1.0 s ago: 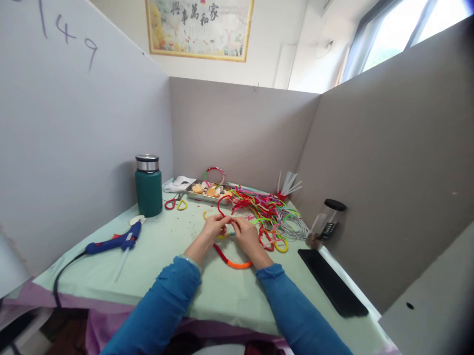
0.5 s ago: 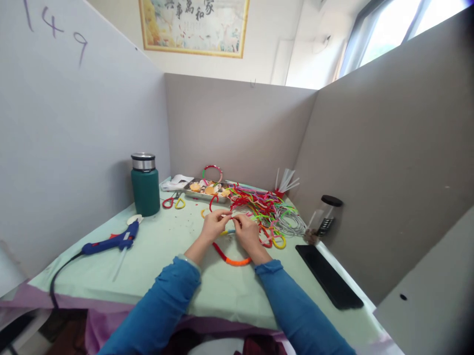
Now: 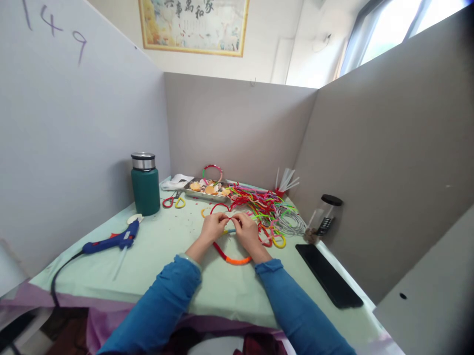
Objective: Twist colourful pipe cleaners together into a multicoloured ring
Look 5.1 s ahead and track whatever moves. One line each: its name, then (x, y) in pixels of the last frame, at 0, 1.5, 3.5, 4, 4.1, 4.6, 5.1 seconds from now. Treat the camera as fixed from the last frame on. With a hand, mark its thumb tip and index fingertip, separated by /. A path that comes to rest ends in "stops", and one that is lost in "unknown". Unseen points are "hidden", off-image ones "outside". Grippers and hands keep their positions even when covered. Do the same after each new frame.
large red and yellow scissors: (267, 237) (267, 237) (276, 235) (290, 241) (290, 224) (246, 227) (242, 227)
left hand: (228, 220)/(229, 220) (232, 218)/(230, 216) (227, 218)/(227, 219) (225, 216)/(225, 216) (224, 215)/(223, 214) (224, 216)/(221, 215) (220, 213)/(216, 210)
right hand: (235, 219)/(232, 220) (239, 217)/(235, 218) (281, 222)/(279, 224) (288, 231)/(289, 225) (284, 218)/(284, 211) (245, 229)/(242, 218) (240, 235)/(242, 223)

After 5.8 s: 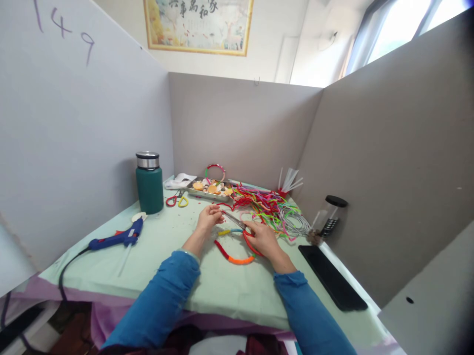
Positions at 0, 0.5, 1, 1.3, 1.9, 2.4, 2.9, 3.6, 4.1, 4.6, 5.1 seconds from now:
red pipe cleaner: (225, 207) (226, 207) (224, 205) (224, 205) (225, 205) (224, 205) (229, 206) (231, 209) (233, 208) (233, 211) (236, 213)
large red and yellow scissors: (244, 227) (244, 227) (244, 226) (244, 227) (242, 228) (253, 226) (271, 235) stops
left hand: (223, 213)/(218, 208) (223, 213)/(218, 207) (222, 212)/(218, 206) (223, 212)/(218, 207) (222, 211)/(216, 206) (224, 212)/(221, 207) (230, 215)/(229, 208) (233, 223)/(234, 224) stops
right hand: (245, 234)/(243, 222) (240, 236)/(243, 222) (241, 234)/(244, 222) (241, 234)/(243, 222) (240, 234)/(241, 224) (251, 230)/(254, 225) (230, 224)/(231, 227) (241, 219)/(238, 220) (242, 220)/(239, 224) (242, 219)/(239, 220) (249, 215)/(249, 224)

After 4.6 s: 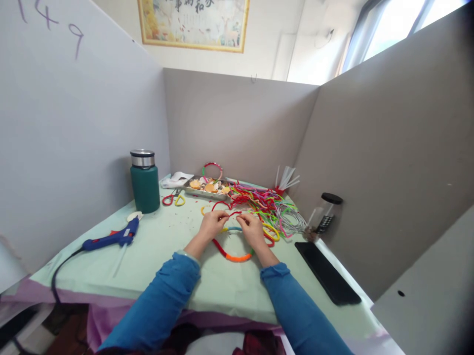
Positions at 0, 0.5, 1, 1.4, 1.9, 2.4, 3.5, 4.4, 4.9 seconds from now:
red pipe cleaner: (230, 209) (233, 211) (237, 213) (233, 214) (231, 212) (234, 211) (240, 209) (240, 204) (247, 209)
multicoloured pipe cleaner ring: (235, 258) (235, 258) (235, 258) (235, 258) (235, 258) (235, 258) (235, 258) (236, 259) (244, 252)
left hand: (229, 219)/(231, 218) (229, 219)/(232, 219) (230, 218)/(231, 215) (225, 215)/(226, 217) (228, 215)/(228, 218) (231, 217)/(230, 219) (216, 209)/(217, 212) (231, 225)/(231, 224) (224, 223)/(225, 222)
right hand: (239, 217)/(237, 219) (246, 213)/(246, 222) (252, 211)/(251, 219) (244, 217)/(243, 211) (238, 219)/(237, 218) (239, 218)/(237, 222) (266, 212)/(263, 216) (254, 218)/(254, 219) (252, 213)/(252, 217)

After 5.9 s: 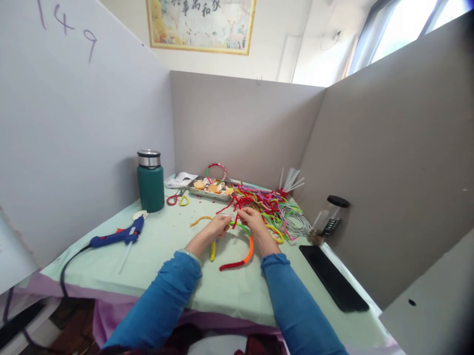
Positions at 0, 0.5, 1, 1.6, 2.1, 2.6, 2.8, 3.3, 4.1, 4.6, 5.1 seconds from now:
multicoloured pipe cleaner ring: (250, 253) (252, 253) (252, 255) (255, 254) (255, 252) (258, 244) (260, 234) (256, 225) (253, 221) (243, 243) (246, 250)
left hand: (234, 216)/(230, 225) (239, 226)/(234, 230) (239, 227)/(233, 232) (240, 229)/(237, 231) (240, 226)/(239, 228) (239, 220)/(239, 222) (235, 216)/(236, 216) (230, 212)/(229, 219) (226, 214)/(226, 221) (222, 214)/(223, 217) (227, 219)/(229, 220)

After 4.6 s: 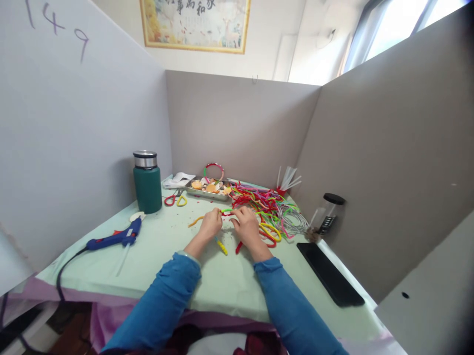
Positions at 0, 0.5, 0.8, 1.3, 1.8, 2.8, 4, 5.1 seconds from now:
red pipe cleaner: (230, 214) (230, 213) (231, 212) (229, 212) (233, 215) (240, 216) (236, 211) (233, 212)
multicoloured pipe cleaner ring: (241, 242) (244, 249) (244, 251) (244, 246) (250, 250) (256, 248) (253, 244) (250, 246)
left hand: (219, 213)/(221, 216) (225, 218)/(227, 220) (229, 218)/(231, 222) (226, 216)/(225, 222) (234, 221)/(229, 230) (237, 228)/(234, 234) (235, 222)/(232, 230) (233, 222)/(233, 226)
right hand: (233, 217)/(231, 215) (233, 213)/(231, 216) (233, 213)/(232, 216) (235, 216)/(235, 220) (237, 213)/(237, 218) (243, 208)/(246, 216) (240, 219)/(239, 214) (236, 219)/(235, 221)

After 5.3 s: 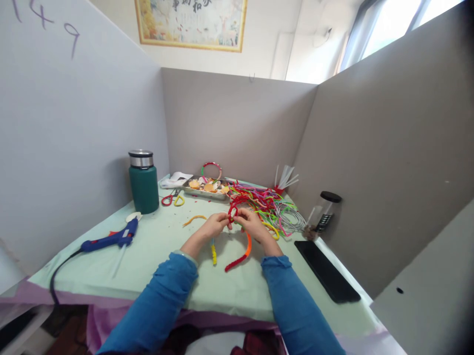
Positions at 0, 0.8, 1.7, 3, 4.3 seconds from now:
multicoloured pipe cleaner ring: (250, 245) (250, 243) (251, 245) (252, 241) (252, 234)
left hand: (230, 221)/(231, 225) (229, 219)/(227, 220) (232, 222)/(233, 220) (235, 220)/(236, 223) (233, 215)/(233, 215)

